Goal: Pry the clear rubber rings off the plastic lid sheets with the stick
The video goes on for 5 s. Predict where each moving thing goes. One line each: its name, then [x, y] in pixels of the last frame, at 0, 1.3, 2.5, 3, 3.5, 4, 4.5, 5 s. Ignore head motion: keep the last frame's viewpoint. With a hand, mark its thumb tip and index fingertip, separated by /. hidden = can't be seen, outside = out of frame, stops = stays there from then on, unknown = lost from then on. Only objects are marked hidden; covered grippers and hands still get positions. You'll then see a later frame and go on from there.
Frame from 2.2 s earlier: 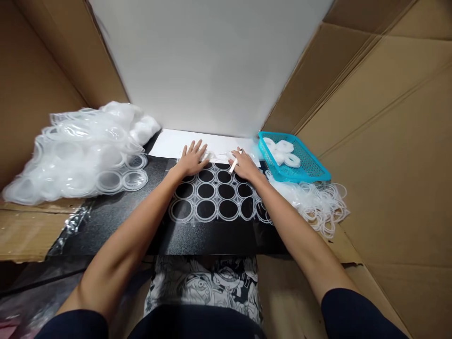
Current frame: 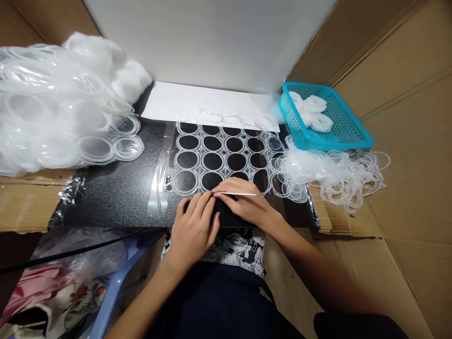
white pointed stick: [235, 194] [237, 147] [220, 142] [225, 131] [226, 136] [217, 157] [220, 85] [230, 113]
left hand: [216, 212]/[218, 196] [217, 197]/[211, 176] [225, 201]/[215, 182] [220, 183]/[215, 168] [220, 183]/[211, 165] [225, 180]/[212, 162] [225, 183]/[213, 164] [243, 177]/[230, 155]
right hand: [218, 193]/[210, 195] [215, 163]/[210, 164] [212, 136]/[205, 138] [207, 144]/[202, 147] [208, 150]/[204, 154] [208, 149]/[200, 151] [214, 93]/[210, 99] [209, 130]/[204, 134]

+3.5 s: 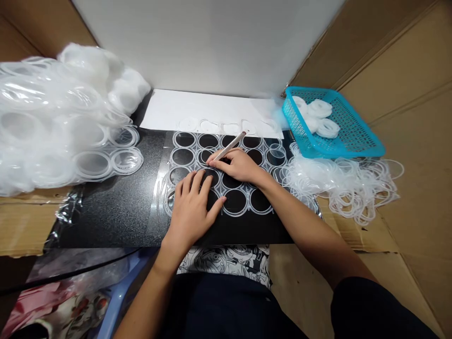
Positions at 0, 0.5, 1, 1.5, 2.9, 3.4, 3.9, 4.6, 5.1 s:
white pointed stick: [229, 148] [219, 168] [221, 94] [232, 125] [266, 212] [309, 218] [237, 147] [238, 142] [224, 153]
left hand: [223, 197]/[213, 178] [229, 194]/[215, 174] [229, 197]/[215, 176] [248, 191]/[233, 166] [212, 205]/[205, 178] [203, 207]/[201, 185] [222, 159]/[220, 145] [236, 194]/[232, 171] [236, 193]/[232, 171]
right hand: [210, 162]/[206, 166] [210, 161]/[201, 163] [214, 102]/[210, 107] [211, 142]/[205, 147] [250, 192]/[239, 184] [283, 203]/[267, 194] [228, 132]/[222, 134] [224, 137]/[215, 133] [224, 141]/[216, 141]

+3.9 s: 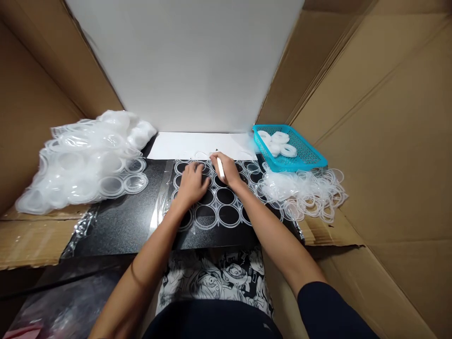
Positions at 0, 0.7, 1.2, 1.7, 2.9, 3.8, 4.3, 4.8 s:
white pointed stick: [220, 167] [220, 163] [211, 172] [193, 161] [200, 161] [230, 228] [237, 246] [231, 243]
clear rubber ring: hidden hidden hidden hidden hidden [206, 220] [209, 227] [215, 241]
clear rubber ring: hidden hidden hidden hidden hidden [207, 227] [211, 235] [215, 243]
left hand: [210, 176]/[208, 167] [221, 203]/[218, 186] [222, 202]/[219, 186] [222, 202]/[218, 186] [201, 201]/[203, 193] [194, 203]/[216, 197] [197, 207]/[222, 198] [203, 214]/[226, 212]
right hand: [211, 157]/[209, 158] [209, 160]/[203, 158] [211, 164]/[205, 164] [195, 155]/[189, 155] [201, 158]/[195, 156] [225, 215]/[213, 219] [224, 229]/[218, 229] [232, 232]/[220, 237]

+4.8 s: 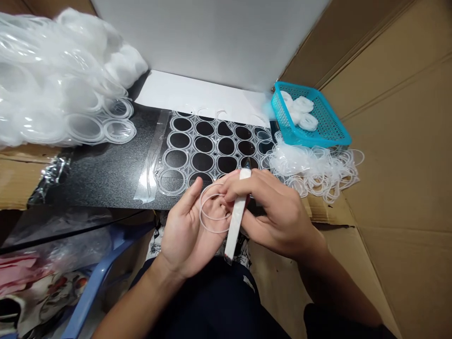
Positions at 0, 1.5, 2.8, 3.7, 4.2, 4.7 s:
white pointed stick: [237, 213] [234, 220] [268, 234] [282, 228] [289, 225] [287, 229]
clear rubber ring: [217, 208] [214, 214] [214, 215] [204, 199] [206, 204] [207, 207]
clear rubber ring: [217, 211] [214, 217] [231, 227] [247, 223] [256, 221] [250, 226]
left hand: [203, 177]/[235, 177] [208, 186]/[232, 184] [242, 216]/[234, 215] [182, 172]/[221, 165] [187, 176]/[219, 162] [186, 179]/[221, 164]
right hand: [238, 200]/[226, 205] [222, 204]/[219, 206] [260, 231]/[260, 245] unknown

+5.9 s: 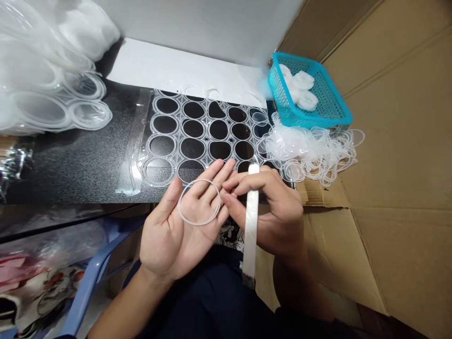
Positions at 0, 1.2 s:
left hand: [180, 172]/[220, 157] [177, 178]/[210, 155]
right hand: [226, 195]/[236, 198] [224, 189]/[232, 188]

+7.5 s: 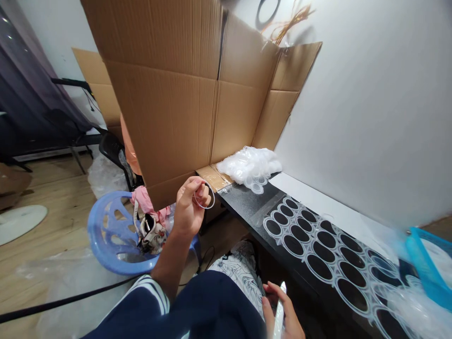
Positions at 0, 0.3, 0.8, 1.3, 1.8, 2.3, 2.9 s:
white pointed stick: [280, 313] [302, 321] outside outside [361, 303] [378, 259] [365, 241]
clear sheet of rings: [330, 251] [330, 251] [330, 251] [330, 251] [315, 237] [321, 241] [317, 252]
clear rubber ring: [204, 195] [282, 253] hidden hidden hidden hidden hidden
clear rubber ring: [204, 195] [282, 253] hidden hidden hidden hidden hidden
left hand: [205, 180]/[202, 188] [286, 238]/[281, 246] [394, 318]/[386, 326] [341, 271]/[346, 270] [275, 229]/[277, 225] [301, 200]/[297, 199] [303, 197]/[300, 193]
right hand: [265, 294]/[268, 284] [287, 285]/[294, 269] [371, 328]/[358, 305] outside [347, 283]/[353, 280] [364, 239]/[361, 242] [365, 231]/[366, 234]

